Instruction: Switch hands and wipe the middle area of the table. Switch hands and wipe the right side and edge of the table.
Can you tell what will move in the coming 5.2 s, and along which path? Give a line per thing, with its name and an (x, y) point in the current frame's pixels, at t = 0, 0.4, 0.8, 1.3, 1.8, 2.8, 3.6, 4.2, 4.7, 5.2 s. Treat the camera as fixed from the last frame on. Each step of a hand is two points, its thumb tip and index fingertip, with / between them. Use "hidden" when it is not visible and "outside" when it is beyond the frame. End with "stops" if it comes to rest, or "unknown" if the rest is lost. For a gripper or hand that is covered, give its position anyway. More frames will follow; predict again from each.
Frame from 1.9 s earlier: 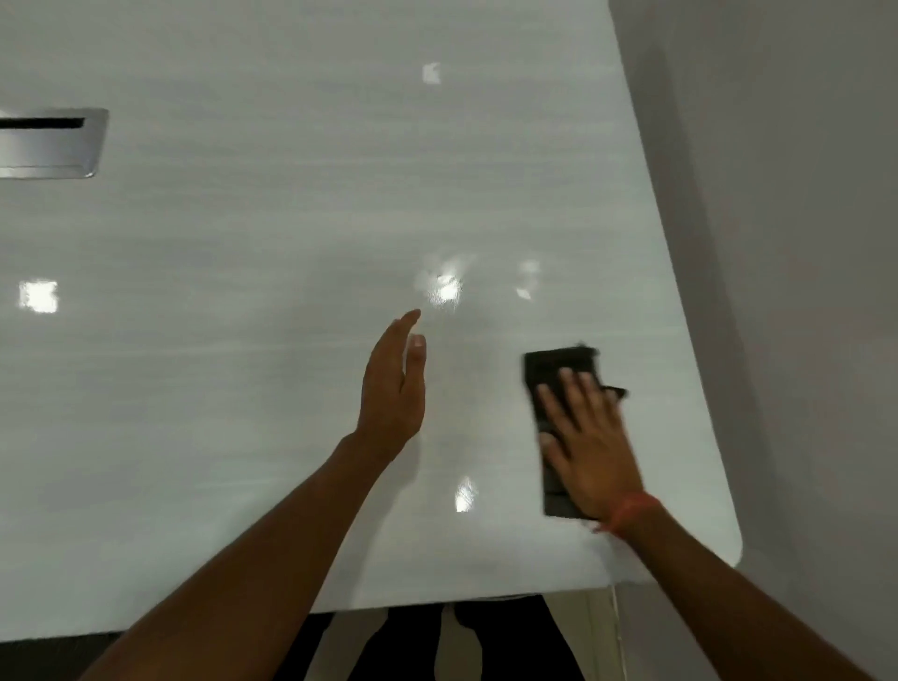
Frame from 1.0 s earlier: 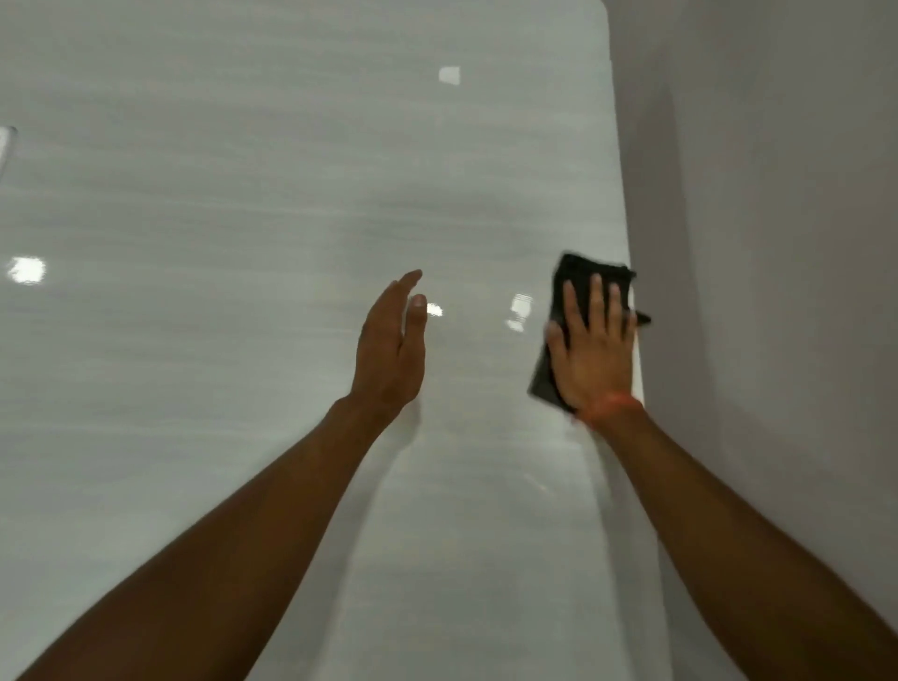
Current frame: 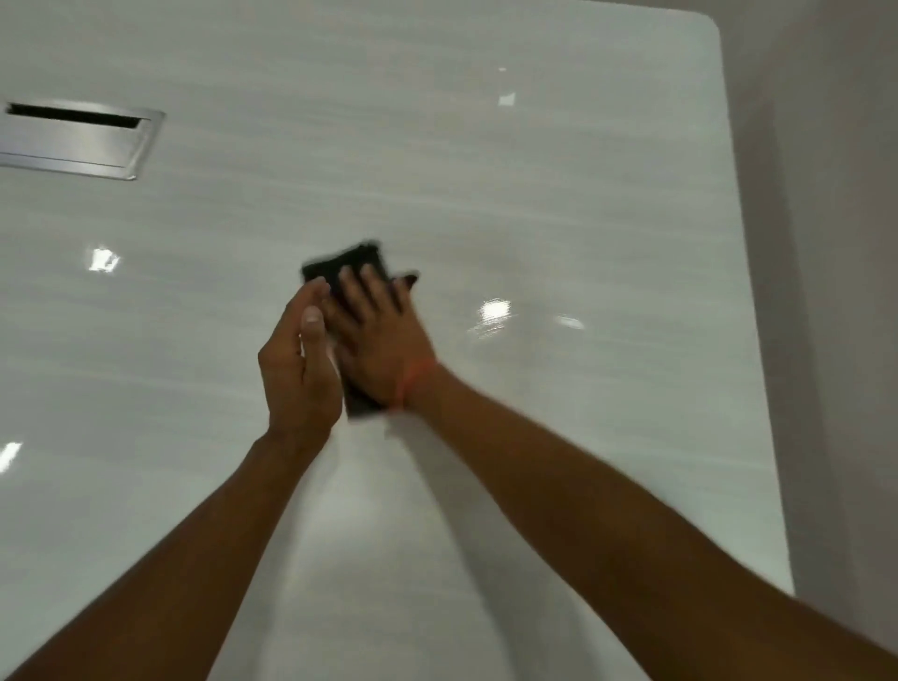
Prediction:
dark folded cleaning rag: (358, 329) (593, 345) (471, 479) (504, 581) (723, 359) outside (645, 550) (734, 348) (724, 326) (735, 350)
left hand: (309, 310)/(323, 285) (286, 360)/(304, 333) (282, 393)/(308, 360) (432, 425)/(439, 389) (579, 437)/(574, 399) (89, 590)/(123, 520) (637, 553)/(617, 485) (781, 335)/(755, 285) (767, 317)/(746, 274) (780, 344)/(760, 298)
right hand: (336, 335)/(330, 295) (558, 328)/(579, 291) (444, 481)/(447, 426) (479, 586)/(475, 521) (702, 353)/(714, 315) outside/(228, 644) (705, 509)/(695, 458) (861, 348)/(849, 320) outside outside/(896, 330)

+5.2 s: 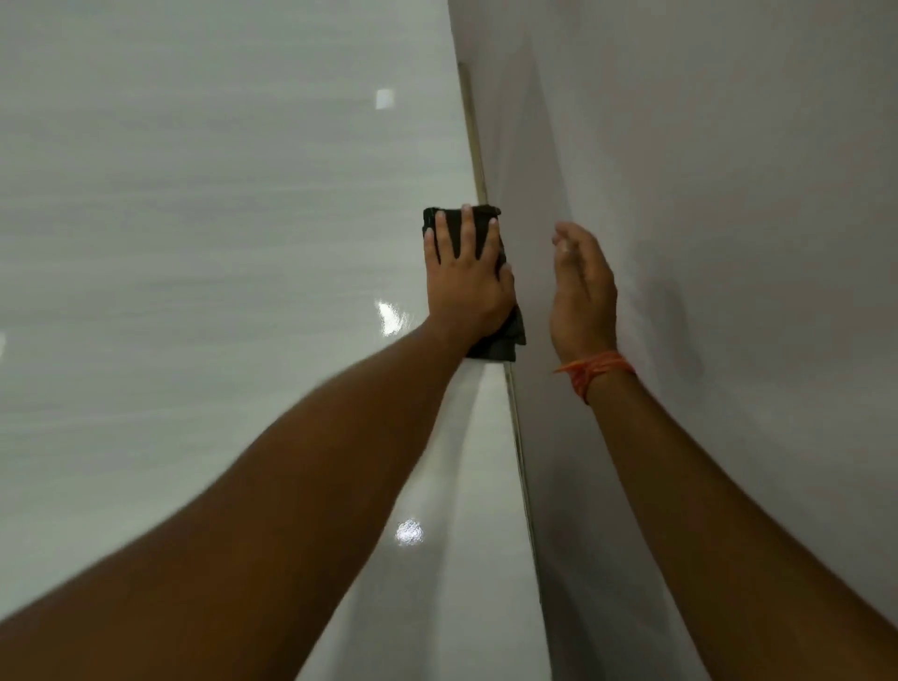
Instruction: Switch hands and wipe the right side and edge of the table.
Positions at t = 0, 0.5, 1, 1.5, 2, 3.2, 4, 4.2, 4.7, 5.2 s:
dark folded cleaning rag: (471, 282) (507, 621) outside outside (514, 601) (454, 417) (336, 561) (428, 414) (194, 680) (115, 599)
left hand: (500, 267)/(482, 228) (555, 614)/(545, 530) outside/(237, 630) outside/(156, 634) (583, 586)/(537, 499) (488, 385)/(475, 334) (130, 440)/(145, 397) (66, 447)/(90, 400) outside/(21, 437) outside/(23, 494)
right hand: (561, 248)/(556, 228) (560, 349)/(560, 323) (277, 464)/(306, 403) (169, 450)/(177, 393) (514, 317)/(514, 279) (530, 327)/(520, 299) (302, 542)/(320, 483) (384, 396)/(420, 356) outside/(176, 606) (71, 600)/(82, 528)

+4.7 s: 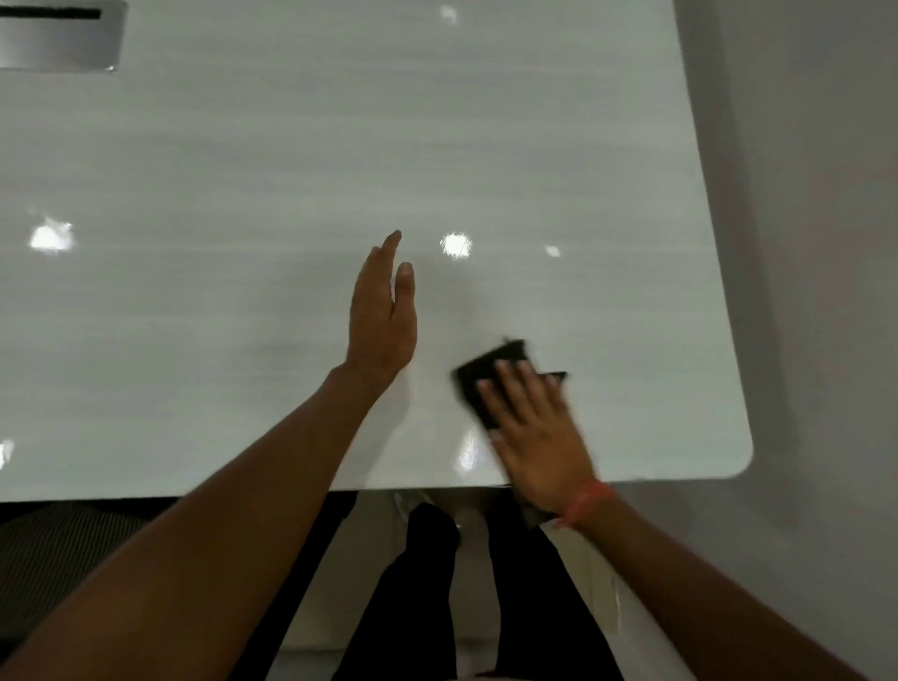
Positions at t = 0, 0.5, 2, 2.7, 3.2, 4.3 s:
dark folded cleaning rag: (514, 427) (450, 370) (126, 338) (101, 347) (267, 298) outside
left hand: (404, 268)/(398, 241) (410, 309)/(402, 283) (68, 252)/(69, 238) outside/(10, 236) outside outside
right hand: (496, 428)/(489, 381) (427, 365)/(422, 320) (81, 344)/(72, 304) (57, 346)/(63, 300) (222, 281)/(268, 250) outside

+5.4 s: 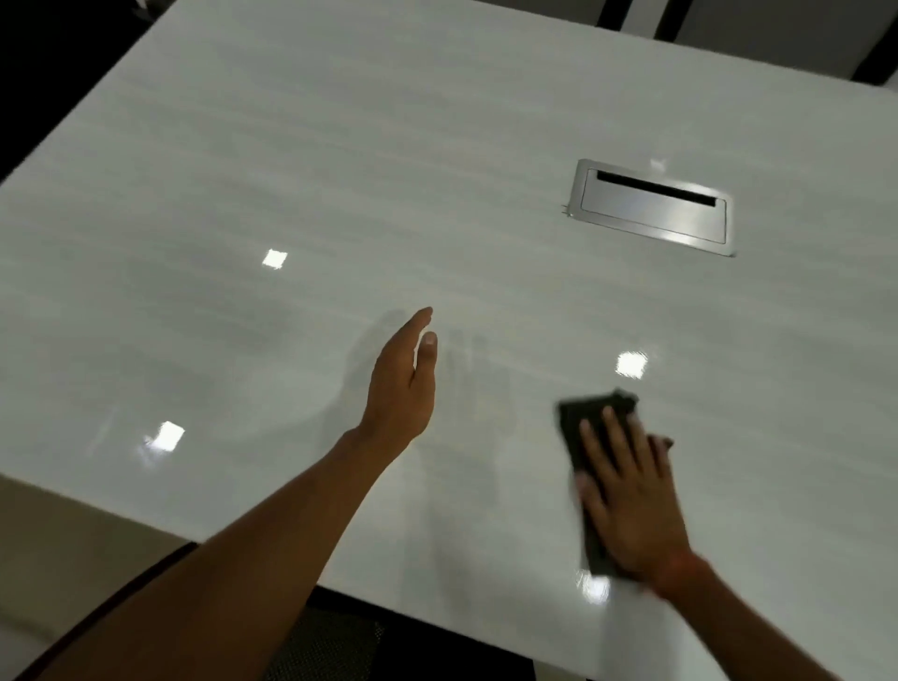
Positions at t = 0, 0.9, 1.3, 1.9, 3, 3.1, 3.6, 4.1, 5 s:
dark folded cleaning rag: (610, 484) (448, 331) (466, 429) (223, 431) (398, 283) (332, 261) (236, 370) (16, 316) outside
left hand: (429, 337)/(432, 315) (405, 327)/(408, 304) (321, 334)/(331, 312) (114, 298)/(140, 280) (182, 248)/(206, 236) (162, 245)/(187, 236) outside outside outside
right hand: (581, 471)/(582, 426) (420, 326)/(433, 289) (428, 425)/(434, 379) (151, 430)/(165, 380) (356, 259)/(390, 241) (293, 242)/(326, 224) (151, 339)/(193, 310) outside outside

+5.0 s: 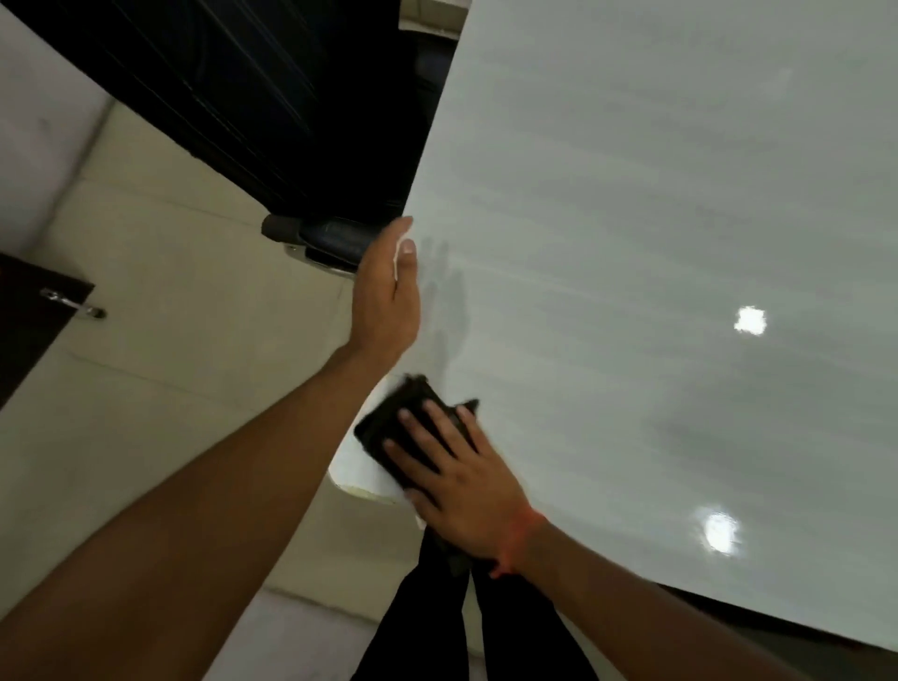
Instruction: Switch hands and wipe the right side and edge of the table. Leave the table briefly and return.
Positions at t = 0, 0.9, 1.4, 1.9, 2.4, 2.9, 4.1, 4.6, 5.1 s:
dark folded cleaning rag: (428, 466) (705, 472) (528, 239) (632, 124) (556, 98) outside hidden hidden hidden
left hand: (404, 241)/(408, 224) (546, 289)/(551, 265) (517, 186)/(514, 167) (509, 111)/(508, 99) (482, 40)/(476, 24) unknown
right hand: (414, 482)/(396, 436) (687, 455)/(699, 415) (513, 230)/(512, 195) (609, 101)/(623, 78) (514, 57)/(536, 25) unknown

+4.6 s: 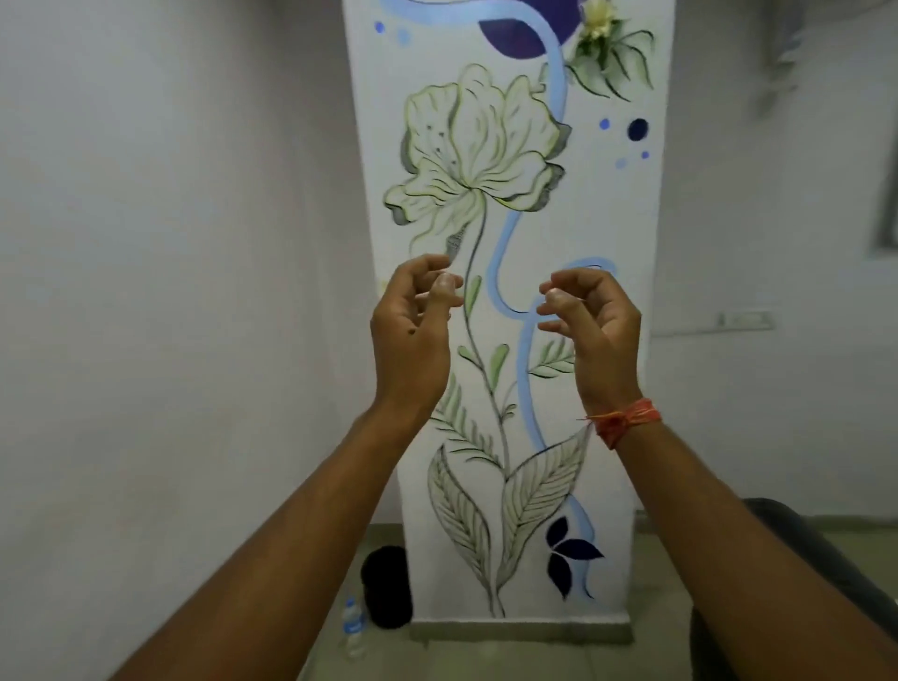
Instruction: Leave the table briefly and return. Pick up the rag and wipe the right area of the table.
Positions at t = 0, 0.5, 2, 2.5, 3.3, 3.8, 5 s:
left hand: (444, 273)/(451, 262) (598, 260)/(604, 251) outside outside outside outside outside
right hand: (556, 289)/(553, 282) (666, 263)/(671, 259) outside outside outside outside outside

